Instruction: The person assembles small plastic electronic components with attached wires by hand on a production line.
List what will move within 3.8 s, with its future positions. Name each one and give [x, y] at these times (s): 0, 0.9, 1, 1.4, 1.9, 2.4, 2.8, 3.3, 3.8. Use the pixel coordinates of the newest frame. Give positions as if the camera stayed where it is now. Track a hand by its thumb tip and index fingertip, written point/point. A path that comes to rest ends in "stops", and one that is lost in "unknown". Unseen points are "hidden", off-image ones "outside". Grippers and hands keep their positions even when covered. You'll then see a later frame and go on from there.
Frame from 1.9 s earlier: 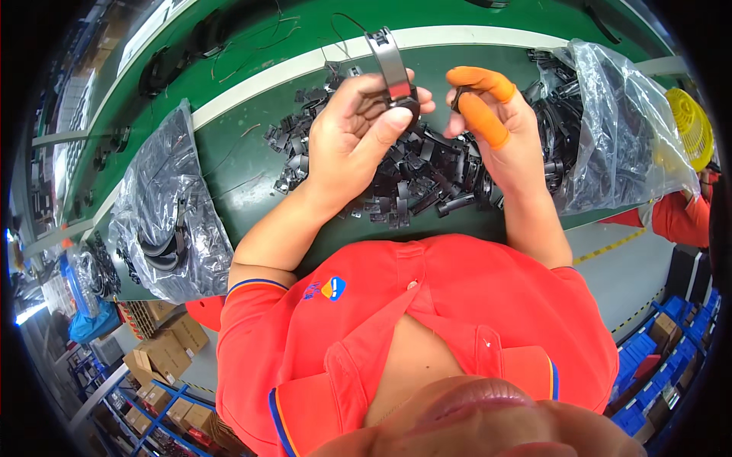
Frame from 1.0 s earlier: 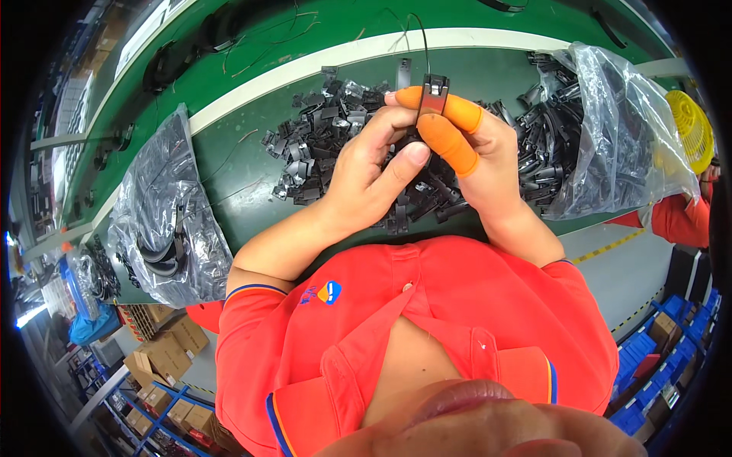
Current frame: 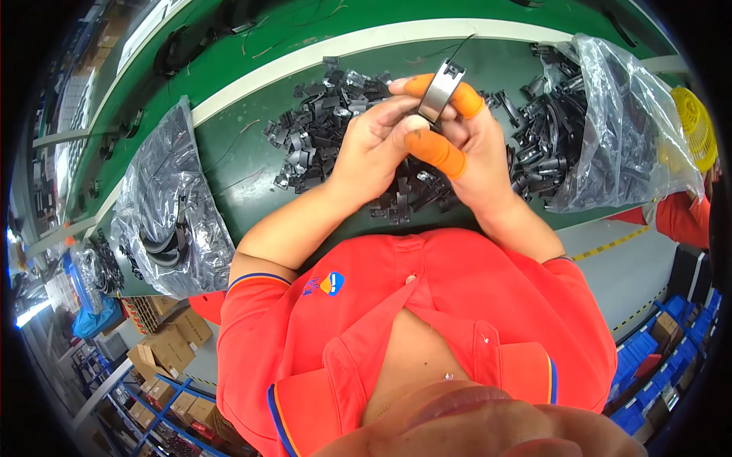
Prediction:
black headphone headband with metal slider and wire: [436, 101] [467, 135] [468, 126] [481, 80] outside hidden hidden hidden hidden
black headphone headband with metal slider and wire: hidden hidden hidden outside outside outside outside [368, 35] [432, 73]
bunch of black wired headbands: [197, 37] [197, 37] [197, 37] [197, 37] [197, 37] [215, 8] outside [217, 11] [224, 9]
left hand: [414, 117]/[437, 110] [488, 178]/[475, 143] [490, 173]/[473, 140] [463, 95]/[484, 75] outside outside outside [243, 12]/[215, 7] [224, 24]/[213, 17]
right hand: [410, 140]/[408, 88] [443, 159]/[437, 133] [448, 152]/[442, 123] [493, 103]/[504, 58] [515, 82]/[523, 50] outside outside [385, 68]/[379, 45] [432, 107]/[427, 79]

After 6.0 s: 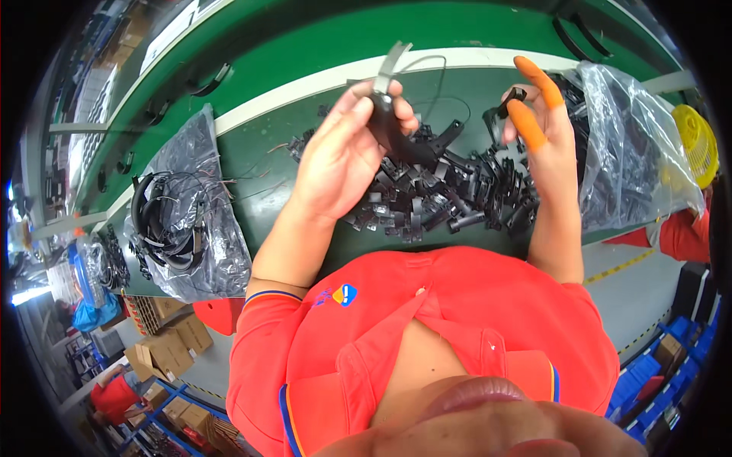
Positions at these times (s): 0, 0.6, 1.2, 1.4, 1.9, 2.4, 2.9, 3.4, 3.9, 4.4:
black headphone headband with metal slider and wire: [397, 139] [407, 170] [415, 177] [413, 175] [413, 184] [422, 129] [440, 145] [433, 167] [429, 171] [354, 112]
small black plastic slider cover: [503, 111] [440, 119] [438, 125] [441, 121] [444, 123] [442, 124] hidden hidden hidden hidden
left hand: [360, 101]/[393, 88] [376, 102]/[412, 98] [399, 115]/[429, 105] [395, 113]/[421, 112] [390, 115]/[418, 118] [400, 123]/[418, 122] [425, 143]/[433, 150] [446, 186]/[449, 150] [441, 182]/[454, 150] [288, 78]/[325, 49]
right hand: [513, 103]/[507, 85] [462, 106]/[451, 87] [460, 116]/[450, 92] [490, 113]/[468, 88] [486, 107]/[463, 91] [485, 112]/[460, 102] [489, 122]/[445, 117] [467, 136]/[459, 126] [467, 120]/[449, 118] [473, 118]/[463, 110]

